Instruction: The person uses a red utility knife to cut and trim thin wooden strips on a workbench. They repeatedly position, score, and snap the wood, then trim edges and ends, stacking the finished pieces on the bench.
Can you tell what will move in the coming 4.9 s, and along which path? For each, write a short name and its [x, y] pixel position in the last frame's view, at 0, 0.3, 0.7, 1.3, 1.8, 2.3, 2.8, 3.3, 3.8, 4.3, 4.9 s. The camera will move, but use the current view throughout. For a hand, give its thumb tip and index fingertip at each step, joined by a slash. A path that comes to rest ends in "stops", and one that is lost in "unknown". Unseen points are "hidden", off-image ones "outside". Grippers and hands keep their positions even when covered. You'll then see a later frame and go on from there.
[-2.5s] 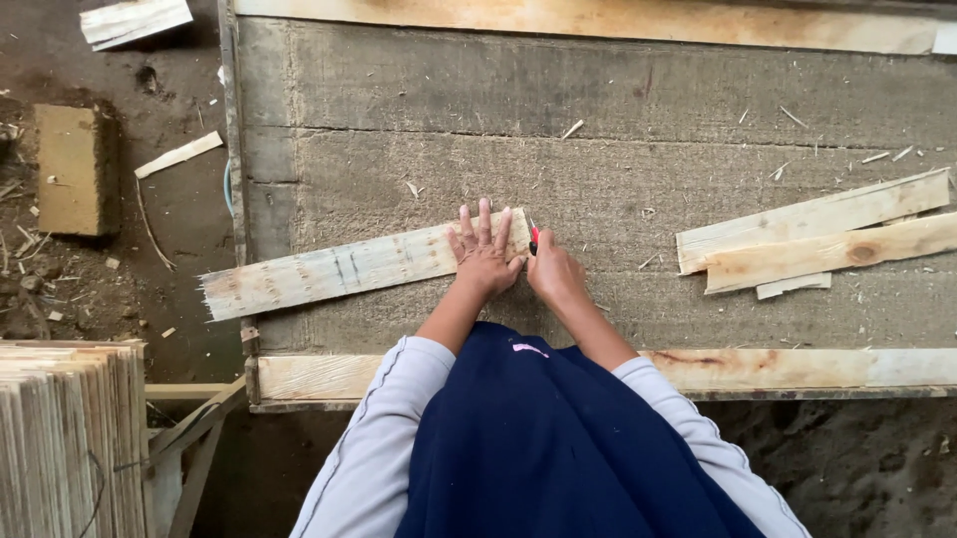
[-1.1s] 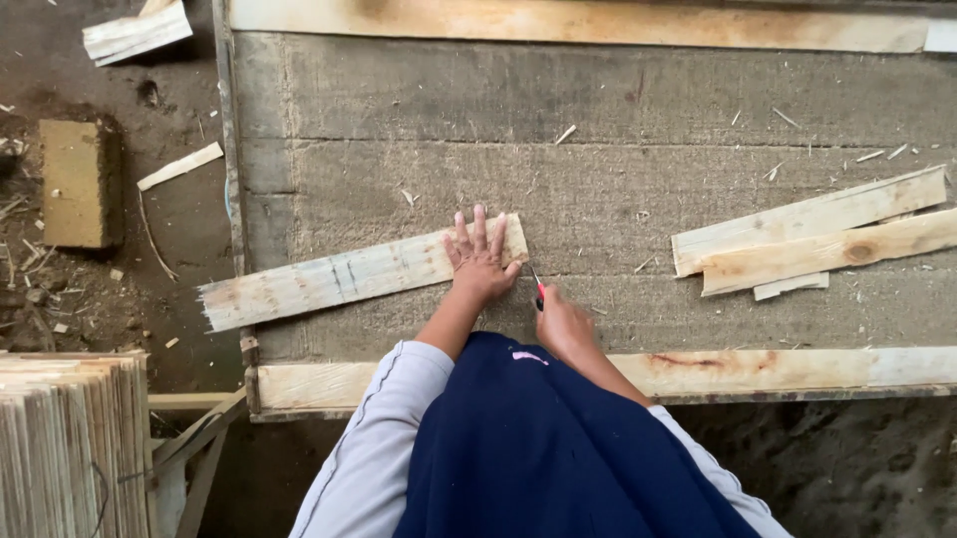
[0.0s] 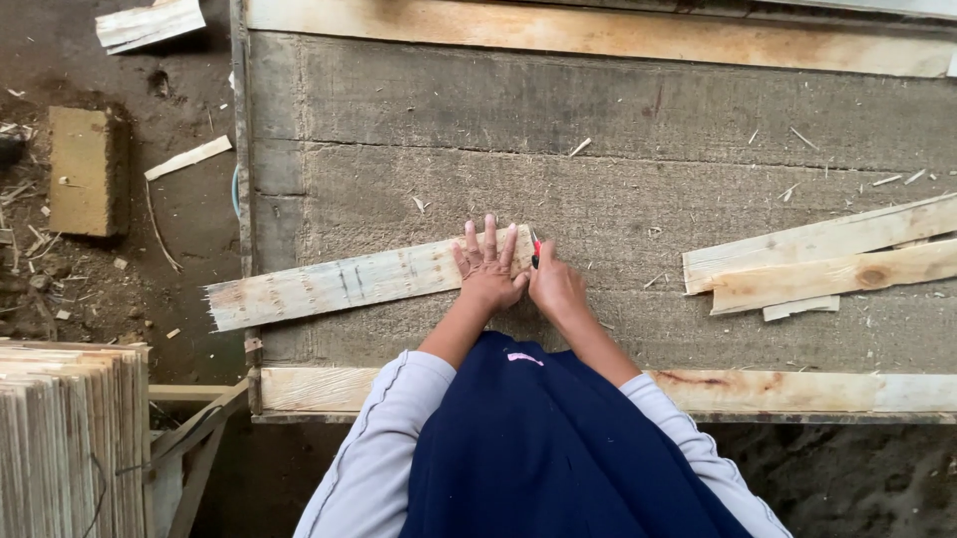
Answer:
red utility knife: [537, 250] [537, 251] [536, 250] [542, 283] [546, 298] [534, 251] [538, 253] [544, 286] [546, 278] [536, 248] [542, 270]
right hand: [533, 269]/[546, 252] [532, 268]/[546, 254] [530, 269]/[545, 261] [543, 303]/[551, 292] [552, 321]/[555, 312] [533, 269]/[543, 261] [532, 273]/[544, 266] [547, 307]/[551, 294] [546, 297]/[555, 286] [534, 267]/[543, 259] [542, 294]/[550, 284]

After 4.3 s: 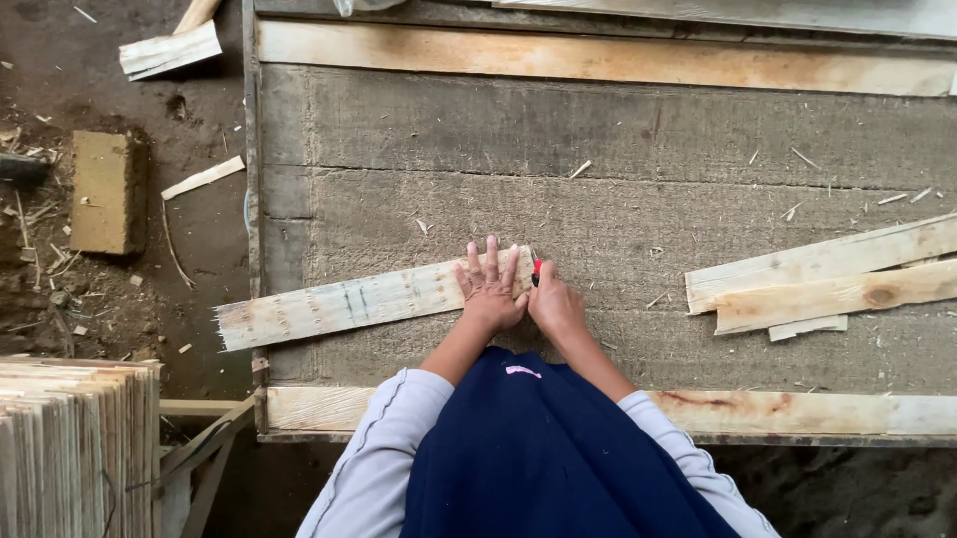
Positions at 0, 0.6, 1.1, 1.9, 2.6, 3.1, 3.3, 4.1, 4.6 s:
red utility knife: [537, 269] [543, 290] [551, 305] [541, 295] [555, 305] [578, 299] [566, 310] [555, 322] [572, 337]
pale wood strip with blue marks: [375, 297] [375, 297] [375, 297] [375, 297] [373, 303] [386, 312] [382, 316] [374, 318] [429, 312]
left hand: [529, 296]/[515, 251] [531, 296]/[514, 251] [530, 297]/[514, 251] [530, 295]/[514, 250] [515, 313]/[510, 257] [520, 347]/[526, 291] [514, 352]/[522, 296] [493, 354]/[509, 298] [492, 314]/[479, 258]
right hand: [535, 288]/[544, 280] [543, 315]/[551, 304] [552, 324]/[560, 313] [548, 314]/[551, 307] [535, 306]/[548, 300] [554, 296]/[564, 285] [546, 301]/[553, 298] [531, 315]/[541, 308] [554, 315]/[568, 312]

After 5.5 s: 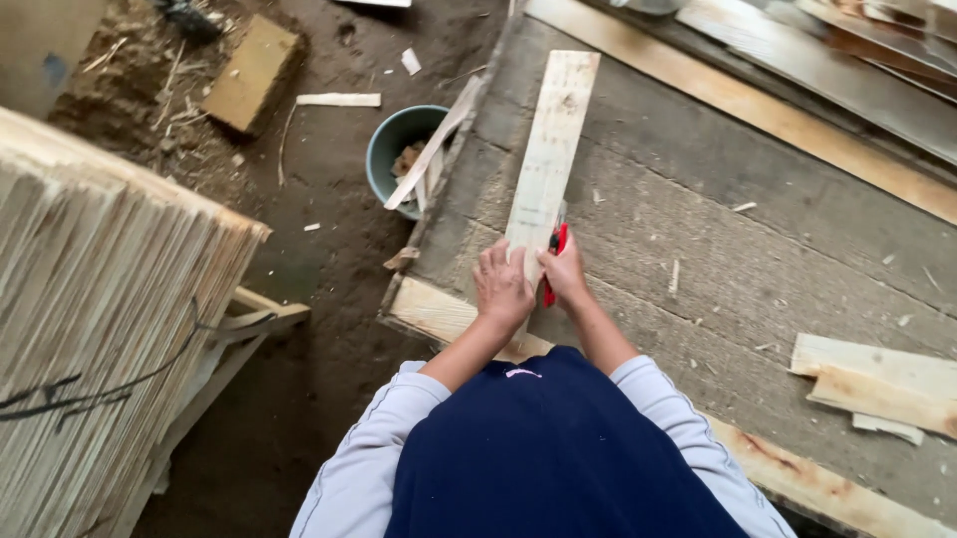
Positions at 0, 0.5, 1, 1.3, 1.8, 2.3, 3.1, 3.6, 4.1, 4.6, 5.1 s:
red utility knife: [556, 254] [522, 232] [514, 232] [502, 220] [504, 227] [491, 226] [501, 242] [496, 240] [495, 239] [497, 239] [487, 231]
pale wood strip with blue marks: [537, 197] [498, 160] [494, 154] [494, 151] [490, 142] [484, 143] [479, 146] [474, 146] [476, 144] stops
left hand: [526, 282]/[524, 256] [487, 305]/[484, 276] [486, 289]/[485, 264] [482, 286]/[480, 251] [466, 275]/[466, 240] [467, 273]/[464, 239] [468, 266]/[470, 247] [463, 273]/[466, 241] [462, 276]/[469, 239] [468, 272]/[473, 245] [469, 270]/[475, 246]
right hand: [534, 252]/[546, 229] [505, 220]/[522, 210] [501, 241]/[518, 242] [488, 232]/[505, 231] [489, 237]/[508, 236] [476, 239]/[493, 238] [483, 241]/[493, 243] [477, 237]/[489, 240] [480, 237]/[491, 239] [477, 234]/[489, 237] [474, 244]/[492, 239]

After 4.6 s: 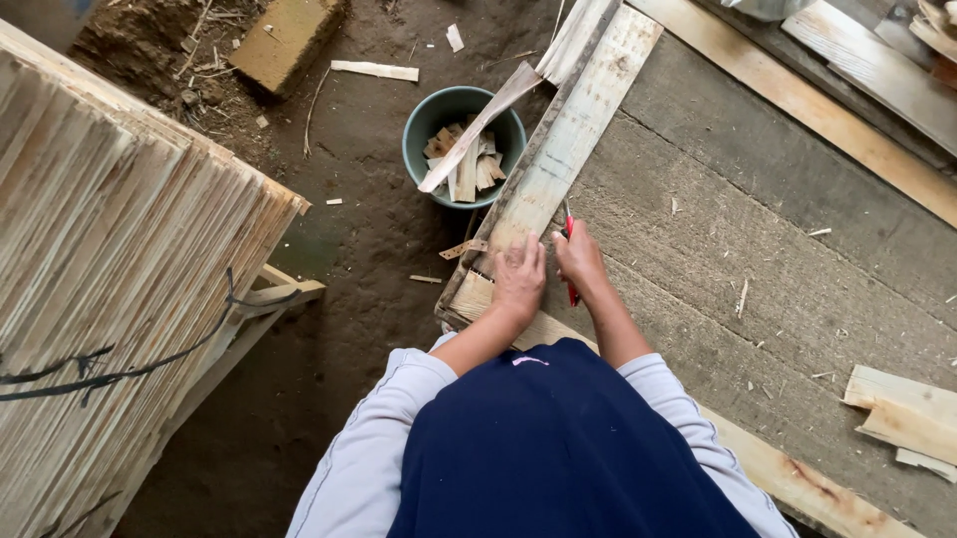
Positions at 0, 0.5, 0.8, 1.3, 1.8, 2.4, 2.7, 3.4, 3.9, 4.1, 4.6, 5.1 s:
red utility knife: [570, 244] [564, 235] [577, 259] [698, 294] [733, 292] [756, 393] [860, 422] outside [944, 457] [935, 433] outside outside
long wood strip with knot: [917, 430] [917, 430] [917, 430] [917, 430] [917, 430] [917, 430] [917, 430] outside outside outside outside outside
medium pale wood strip: [906, 392] [906, 392] [906, 392] [906, 392] [906, 392] [906, 392] [906, 392] [906, 392] [906, 392] [938, 377] outside outside
left hand: [533, 274]/[541, 247] [532, 273]/[542, 248] [540, 284]/[547, 254] [633, 339]/[648, 316] [703, 352]/[713, 323] [725, 355]/[751, 340] [752, 376]/[771, 372] [896, 424]/[910, 393] [897, 421]/[910, 385] [897, 395]/[906, 358] [896, 358]/[931, 325] [904, 316]/[950, 271]
right hand: [551, 237]/[559, 240] [550, 247]/[566, 244] [568, 270]/[579, 265] [687, 300]/[696, 295] [731, 299]/[736, 295] [747, 404]/[745, 403] [839, 417]/[839, 418] outside [952, 430]/[946, 437] [939, 409]/[933, 417] outside outside

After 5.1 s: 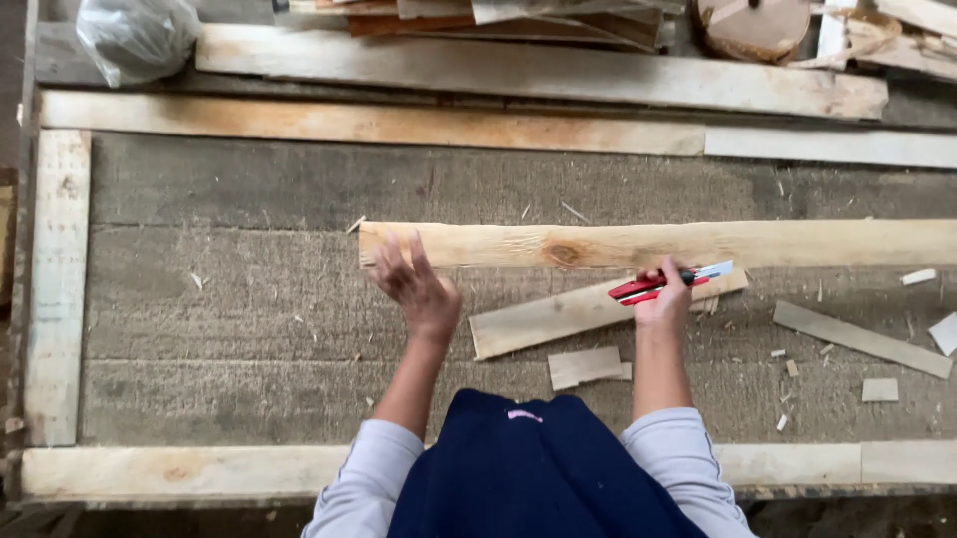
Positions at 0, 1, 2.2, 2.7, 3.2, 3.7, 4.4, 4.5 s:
red utility knife: [667, 282] [627, 143] [593, 277] [604, 284] [597, 149] [586, 148] [556, 334] [580, 332]
long wood strip with knot: [673, 244] [578, 110] [600, 81] stops
medium pale wood strip: [606, 309] [606, 309] [609, 305] [585, 242] [608, 97] [593, 64] stops
left hand: [437, 284]/[418, 235] [459, 110]/[464, 114] [551, 336]/[552, 305] [527, 263]/[534, 239] [538, 151]/[542, 116] [545, 180]/[542, 154] [532, 359]/[536, 345] [533, 371]/[534, 356]
right hand: [666, 256]/[677, 267] [624, 121]/[636, 130] [590, 282]/[596, 269] [586, 264]/[596, 264] [586, 125]/[597, 130] [574, 124]/[580, 131] [552, 344]/[555, 332] [578, 349]/[573, 329]

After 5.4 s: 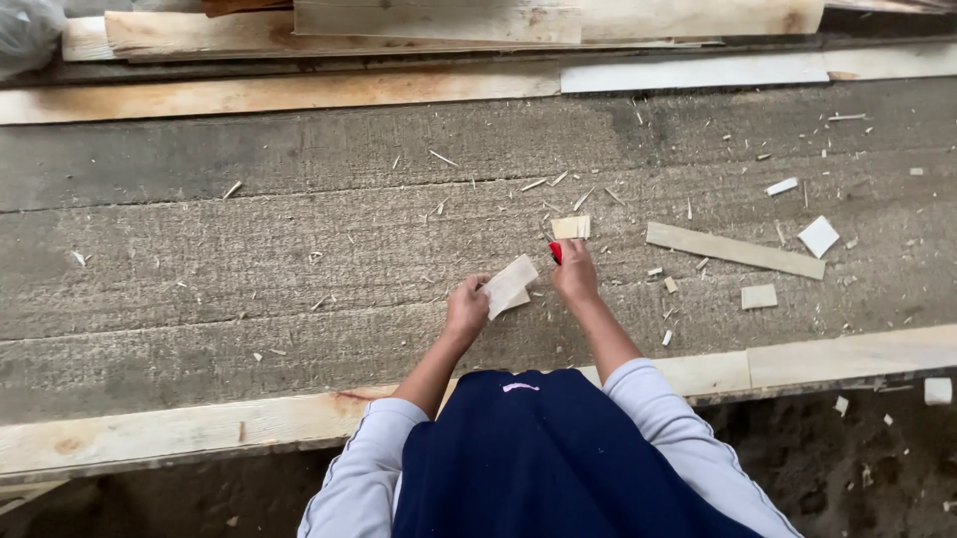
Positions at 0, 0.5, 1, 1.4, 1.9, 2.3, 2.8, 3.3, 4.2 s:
red utility knife: [556, 251] [568, 228] [560, 229] [562, 224] [574, 226] [559, 236] [488, 196] [446, 25] outside
short pale wood offcuts: [508, 285] [508, 291] [519, 291] [522, 293] [514, 258] [518, 247] [532, 273] stops
small yellowish wood chip: [570, 227] [571, 215] [571, 214] [559, 229] [539, 260] [523, 283] [523, 283] [523, 283] hidden
left hand: [486, 293]/[488, 280] [489, 314]/[489, 291] [497, 314]/[496, 302] [498, 321]/[497, 306] [510, 286]/[507, 264] [504, 255]/[491, 232] [472, 192]/[466, 179] [410, 46]/[401, 39] outside
right hand: [559, 267]/[554, 250] [574, 237]/[565, 217] [568, 251]/[562, 234] [567, 243]/[564, 223] [567, 244]/[578, 229] [537, 236]/[549, 223] [467, 193]/[476, 191] [431, 30]/[438, 27] outside

